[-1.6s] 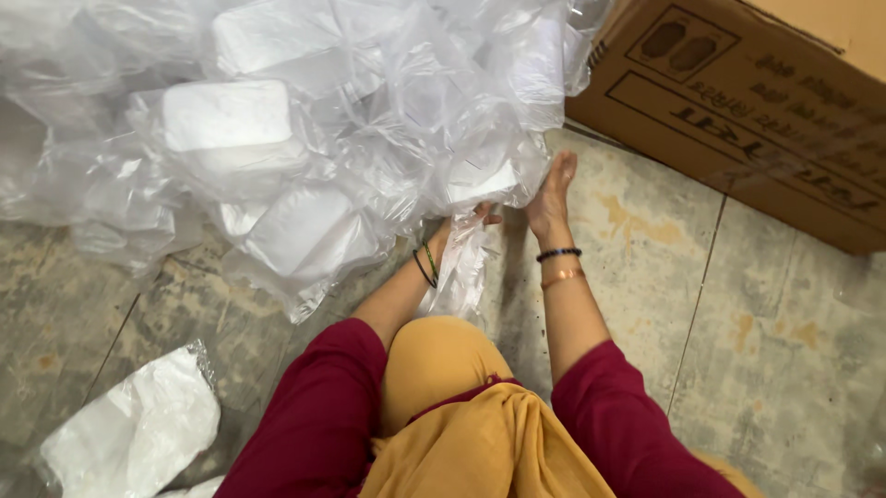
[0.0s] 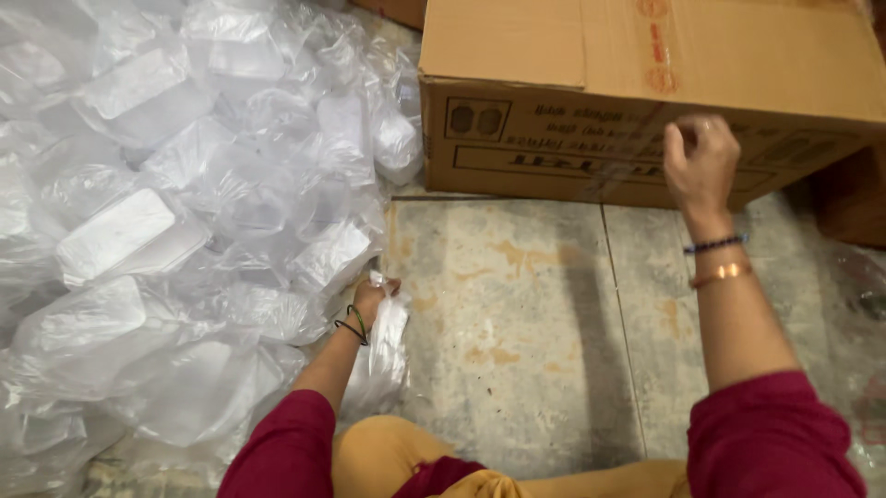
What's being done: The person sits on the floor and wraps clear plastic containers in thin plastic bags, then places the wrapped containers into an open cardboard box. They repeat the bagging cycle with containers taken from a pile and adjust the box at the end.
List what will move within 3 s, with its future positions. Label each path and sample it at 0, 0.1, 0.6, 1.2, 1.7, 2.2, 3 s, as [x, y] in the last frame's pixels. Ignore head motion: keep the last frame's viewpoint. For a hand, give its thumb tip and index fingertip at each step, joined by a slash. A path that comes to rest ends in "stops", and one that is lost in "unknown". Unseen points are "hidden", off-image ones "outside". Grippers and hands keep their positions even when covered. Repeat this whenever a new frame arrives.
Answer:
large brown cardboard box: [637, 97] [637, 97] [602, 109] [563, 123] [585, 129] [650, 145] [677, 158]
bunch of thin plastic bags: [382, 346] [383, 343] [377, 373] [381, 372] [385, 356] [398, 234] [374, 157]
left hand: [402, 275]/[402, 276] [398, 278]/[401, 277] [396, 298]/[389, 300] [397, 301]/[391, 301] [408, 287]/[396, 277] [486, 168]/[462, 132] [484, 130]/[479, 103]
right hand: [670, 130]/[675, 133] [669, 103]/[674, 101] unknown

